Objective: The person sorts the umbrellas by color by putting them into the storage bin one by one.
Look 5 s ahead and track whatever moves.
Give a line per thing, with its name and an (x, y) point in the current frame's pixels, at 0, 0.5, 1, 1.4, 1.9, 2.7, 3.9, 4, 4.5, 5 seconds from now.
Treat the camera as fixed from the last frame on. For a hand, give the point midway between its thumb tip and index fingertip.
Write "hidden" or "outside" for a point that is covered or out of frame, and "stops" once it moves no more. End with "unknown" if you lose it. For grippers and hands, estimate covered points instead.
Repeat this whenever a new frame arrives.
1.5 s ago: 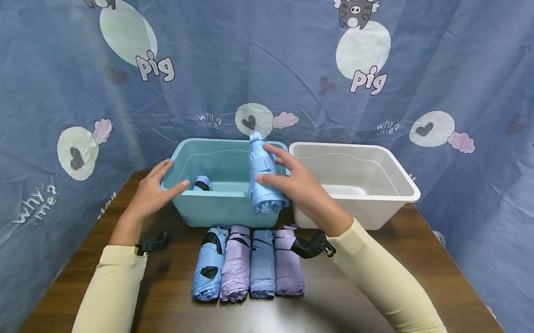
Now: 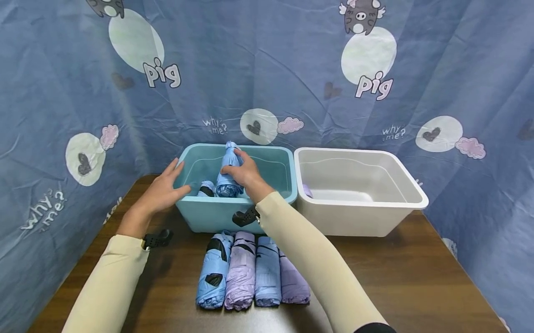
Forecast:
blue folded umbrella: (229, 173) (228, 181) (228, 186) (232, 191) stops
right hand: (222, 158) (222, 169) (223, 177) (220, 171) (231, 165) (250, 169) (287, 229) (288, 233) (286, 246) (278, 256)

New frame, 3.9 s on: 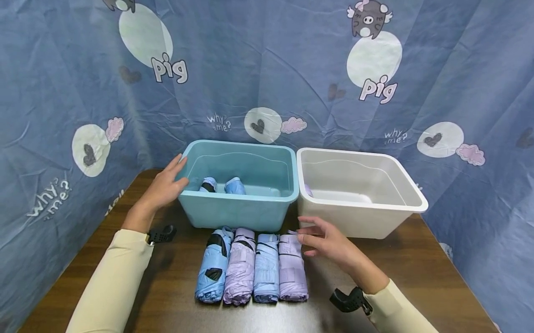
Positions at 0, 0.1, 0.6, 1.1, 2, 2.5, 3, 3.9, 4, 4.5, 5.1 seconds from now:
lavender folded umbrella: (292, 267) (292, 267) (292, 267) (292, 267) (297, 264) (302, 265) (320, 263) (352, 213) (353, 208) (349, 185) (343, 172)
right hand: (289, 227) (290, 231) (287, 244) (279, 253) (276, 252) (287, 251) (304, 248) (339, 201) (340, 195) (340, 173) (333, 162)

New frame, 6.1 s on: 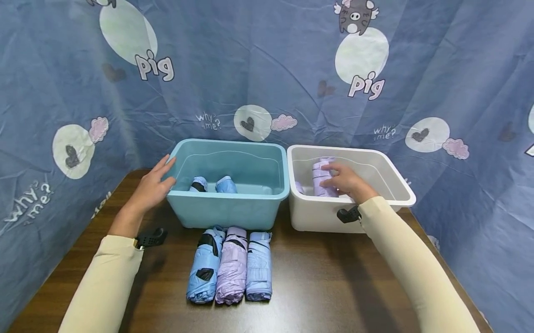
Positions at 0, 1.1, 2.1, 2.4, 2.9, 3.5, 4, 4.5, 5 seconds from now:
lavender folded umbrella: (325, 180) (313, 192) stops
right hand: (314, 176) (317, 177) (308, 166) (302, 171) (290, 183) (276, 207) (264, 225) (255, 240) (251, 247)

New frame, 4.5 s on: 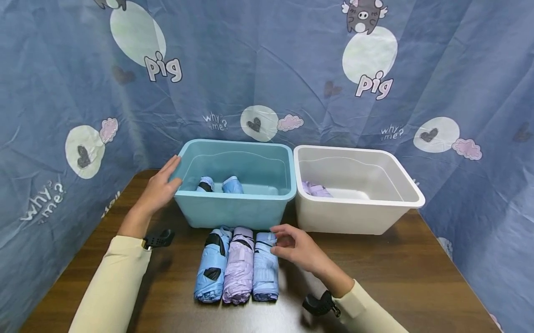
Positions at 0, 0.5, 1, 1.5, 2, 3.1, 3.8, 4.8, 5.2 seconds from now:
pale blue folded umbrella: (265, 266) (265, 266) (265, 267) (267, 266) (274, 266) (283, 260) (284, 249) (264, 191) (258, 173)
right hand: (262, 240) (258, 247) (253, 252) (248, 258) (256, 258) (266, 251) (266, 242) (248, 184) (242, 165)

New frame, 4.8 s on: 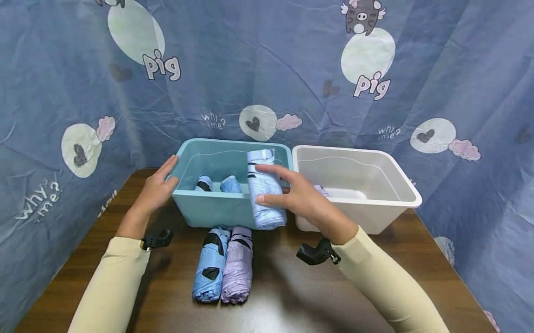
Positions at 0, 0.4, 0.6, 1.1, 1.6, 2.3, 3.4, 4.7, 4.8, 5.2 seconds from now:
pale blue folded umbrella: (265, 190) (258, 171) (257, 163) (253, 168) (256, 174) (252, 181) (248, 187) stops
right hand: (249, 183) (242, 164) (241, 155) (239, 162) (243, 171) (242, 176) (242, 164) (248, 197) (247, 203) (243, 220)

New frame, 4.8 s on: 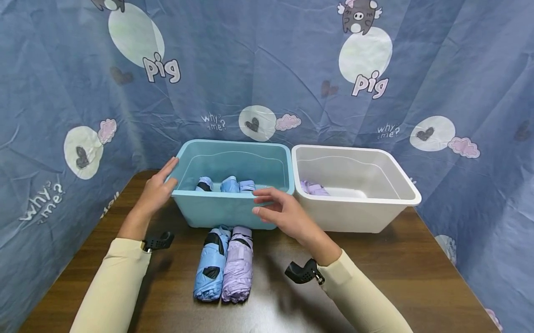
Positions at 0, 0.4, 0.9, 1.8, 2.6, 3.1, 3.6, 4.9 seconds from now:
lavender and black folded umbrella: (238, 264) (238, 264) (238, 264) (238, 265) (241, 267) (246, 267) (264, 261) (316, 248)
right hand: (245, 202) (242, 220) (240, 236) (228, 249) (224, 259) (230, 257) (250, 251) (304, 241)

